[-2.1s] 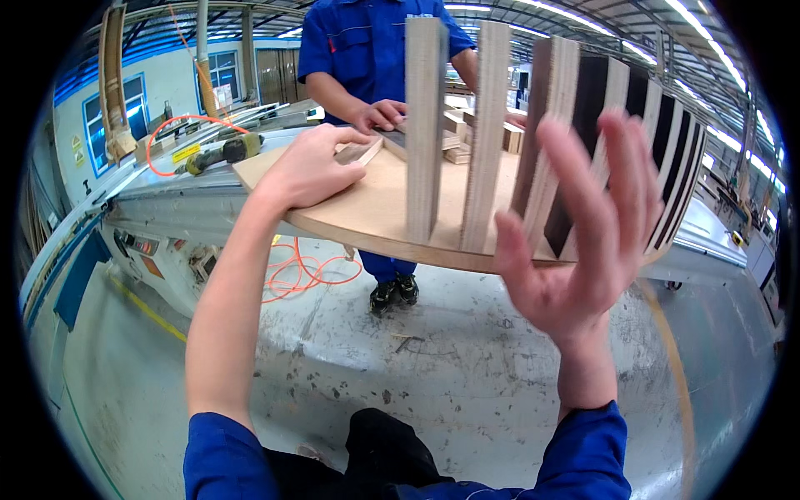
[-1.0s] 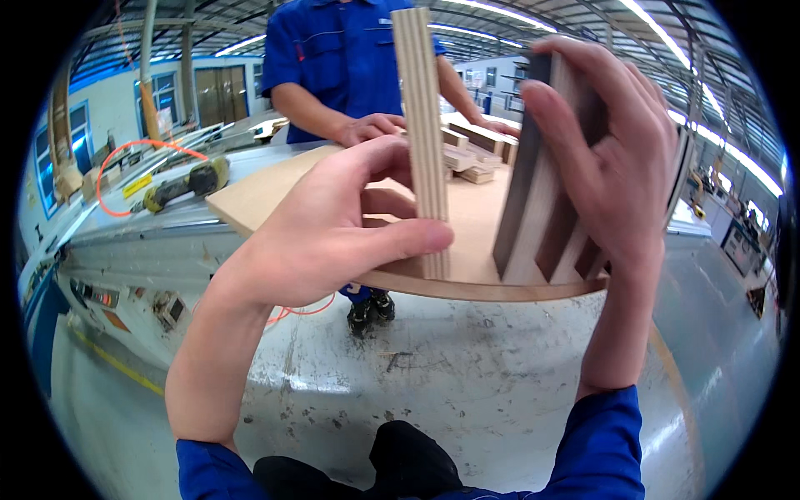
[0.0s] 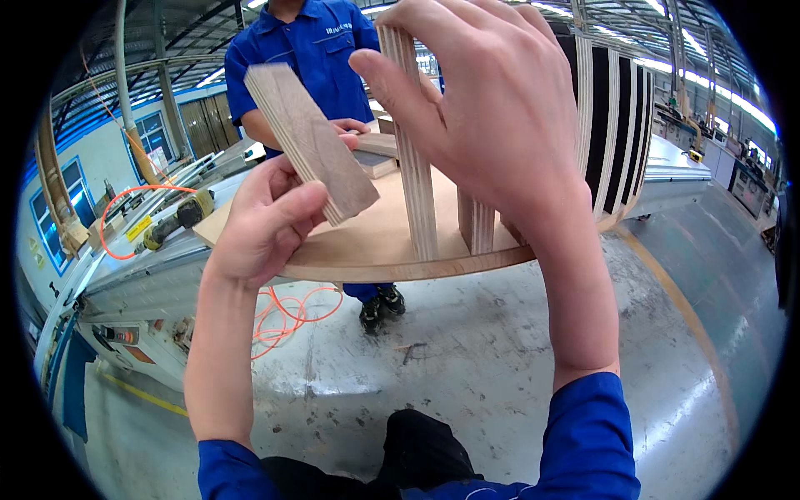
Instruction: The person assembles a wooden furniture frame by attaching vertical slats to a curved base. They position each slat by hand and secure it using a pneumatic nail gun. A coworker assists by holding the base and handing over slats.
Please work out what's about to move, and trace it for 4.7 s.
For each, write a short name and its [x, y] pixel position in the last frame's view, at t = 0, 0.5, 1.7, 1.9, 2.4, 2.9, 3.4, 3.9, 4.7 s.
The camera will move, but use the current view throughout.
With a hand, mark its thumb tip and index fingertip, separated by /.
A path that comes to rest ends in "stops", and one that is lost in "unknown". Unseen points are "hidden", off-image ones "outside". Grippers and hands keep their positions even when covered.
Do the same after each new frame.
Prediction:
plywood slat: [312, 142] [316, 149] [350, 150] [356, 150] [352, 152] [355, 150] [350, 152] stops
left hand: [322, 183]/[346, 136] [282, 146]/[345, 135] [384, 247]/[378, 172] [381, 267]/[382, 191] [380, 267]/[384, 188] [377, 264]/[380, 191] [376, 263]/[382, 218] [374, 260]/[375, 221] [375, 267]/[383, 195]
right hand: [363, 102]/[387, 38] [351, 102]/[383, 21] [268, 155]/[314, 88] [290, 161]/[334, 108] [286, 174]/[319, 106] [305, 165]/[337, 100] [286, 182]/[329, 106] [291, 172]/[333, 100] [250, 223]/[302, 110]

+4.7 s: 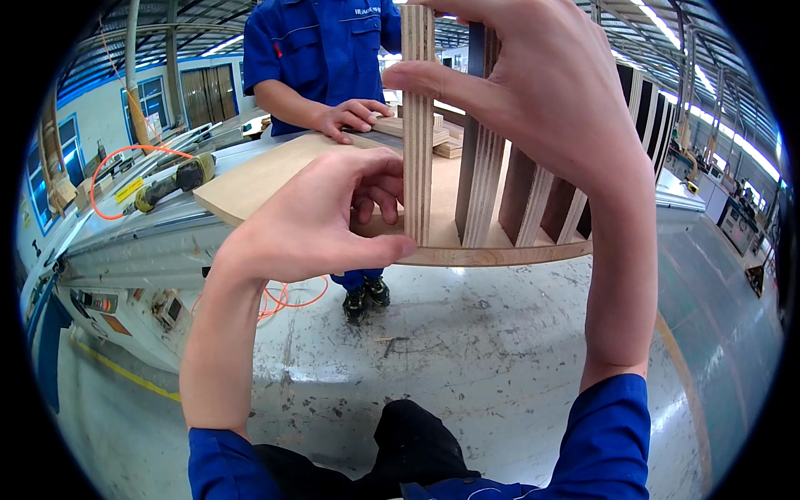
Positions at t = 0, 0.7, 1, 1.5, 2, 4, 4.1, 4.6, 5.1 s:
plywood slat: [418, 125] [419, 125] [419, 126] [420, 126] [417, 126] [453, 169] [476, 162] [498, 111] [442, 129]
left hand: [413, 251]/[423, 179] [418, 251]/[425, 175] [413, 247]/[421, 196] [415, 246]/[422, 194] [414, 255]/[422, 178] [379, 260]/[359, 180] [348, 270]/[346, 213] [380, 247]/[359, 210] [355, 254]/[339, 215]
right hand: [338, 170]/[407, 64] [368, 152]/[433, 75] [370, 139]/[430, 67] [373, 124]/[429, 57] [374, 119]/[428, 54] [431, 69]/[466, 26] [473, 89]/[499, 32] [490, 65]/[525, 4] [419, 72]/[452, 16]

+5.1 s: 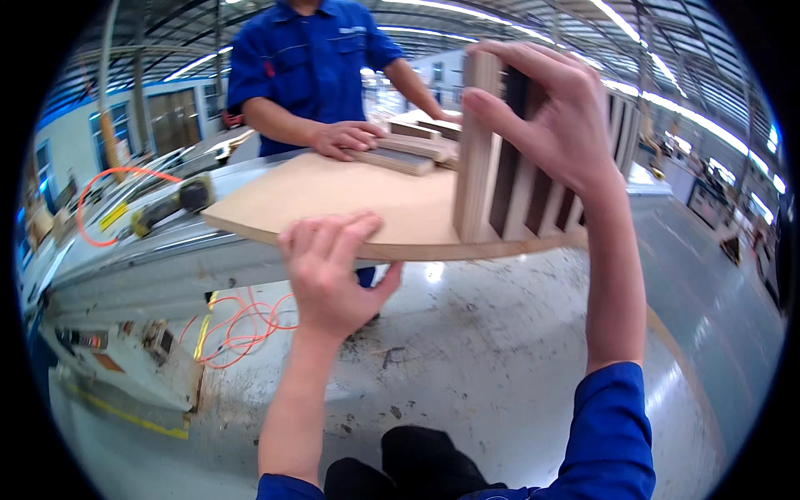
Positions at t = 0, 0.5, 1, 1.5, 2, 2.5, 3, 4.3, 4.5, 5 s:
plywood slat: [476, 147] [481, 149] [487, 145] [479, 146] [472, 148] [463, 137] [469, 144] [470, 150] stops
left hand: [388, 261]/[377, 225] [396, 258]/[383, 222] [395, 259]/[377, 228] [383, 255]/[375, 227] [404, 249]/[381, 179] [476, 239]/[463, 200] [469, 248]/[465, 198] [240, 132]/[268, 157] [242, 131]/[268, 160] unknown
right hand: [462, 101]/[480, 53] [477, 93]/[482, 52] [488, 83]/[496, 49] [476, 84]/[482, 50] [469, 86]/[475, 57] [464, 84]/[470, 50] [468, 83]/[475, 47] [472, 88]/[476, 57] stops

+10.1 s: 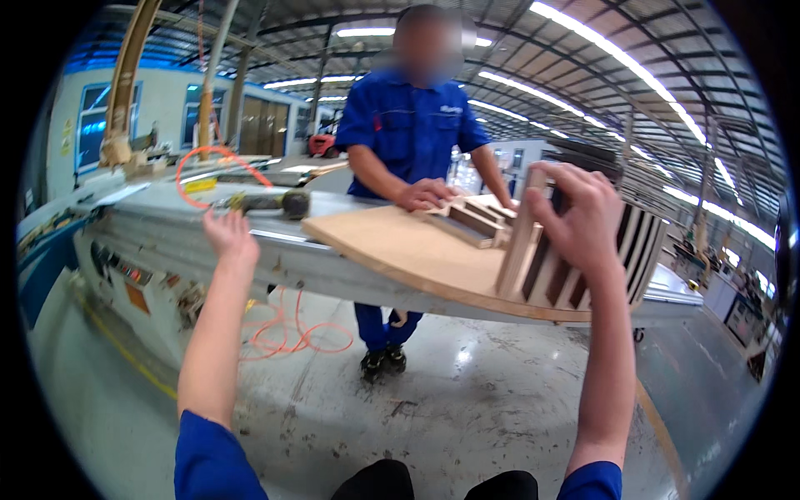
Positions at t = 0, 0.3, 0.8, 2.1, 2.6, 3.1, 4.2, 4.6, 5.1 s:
left hand: [210, 205]/[224, 214] [209, 207]/[223, 215] [200, 223]/[213, 230] [222, 201]/[239, 195] [505, 289]/[501, 257] [501, 299]/[505, 271] [503, 293]/[505, 261] [501, 299]/[502, 267] [502, 299]/[501, 272]
right hand: [535, 192]/[540, 170] [530, 192]/[535, 169] [532, 194]/[536, 172] [531, 190]/[539, 168] [524, 185]/[532, 163] stops

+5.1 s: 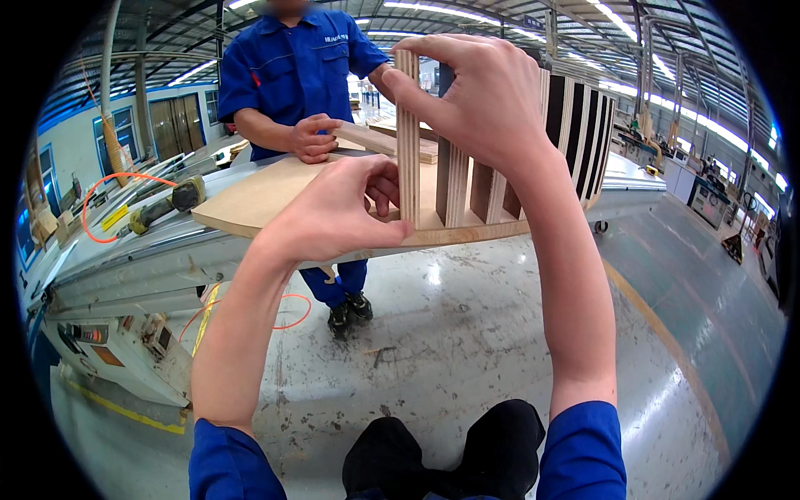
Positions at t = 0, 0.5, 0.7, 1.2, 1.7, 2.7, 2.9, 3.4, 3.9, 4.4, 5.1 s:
green pneumatic nail gun: [168, 204] [168, 204] [168, 204] [168, 204] [168, 204] [167, 209] [165, 208] [110, 279] [352, 372] [430, 339] [442, 332]
left hand: [414, 231]/[408, 197] [416, 215]/[406, 188] [417, 230]/[408, 200] [403, 240]/[401, 199] [409, 233]/[408, 190] [177, 198]/[174, 186] [168, 219]/[170, 200] [116, 270]/[114, 273] [336, 372]/[350, 355] [394, 323]/[415, 318] [406, 316]/[427, 311]
right hand: [395, 78]/[407, 51] [394, 80]/[410, 52] [393, 81]/[411, 49] [393, 85]/[408, 56] [401, 79]/[414, 49] [402, 79]/[417, 51] [395, 87]/[414, 48] [381, 121]/[399, 95] [378, 119]/[393, 89] [378, 121]/[399, 82] [383, 120]/[409, 83]

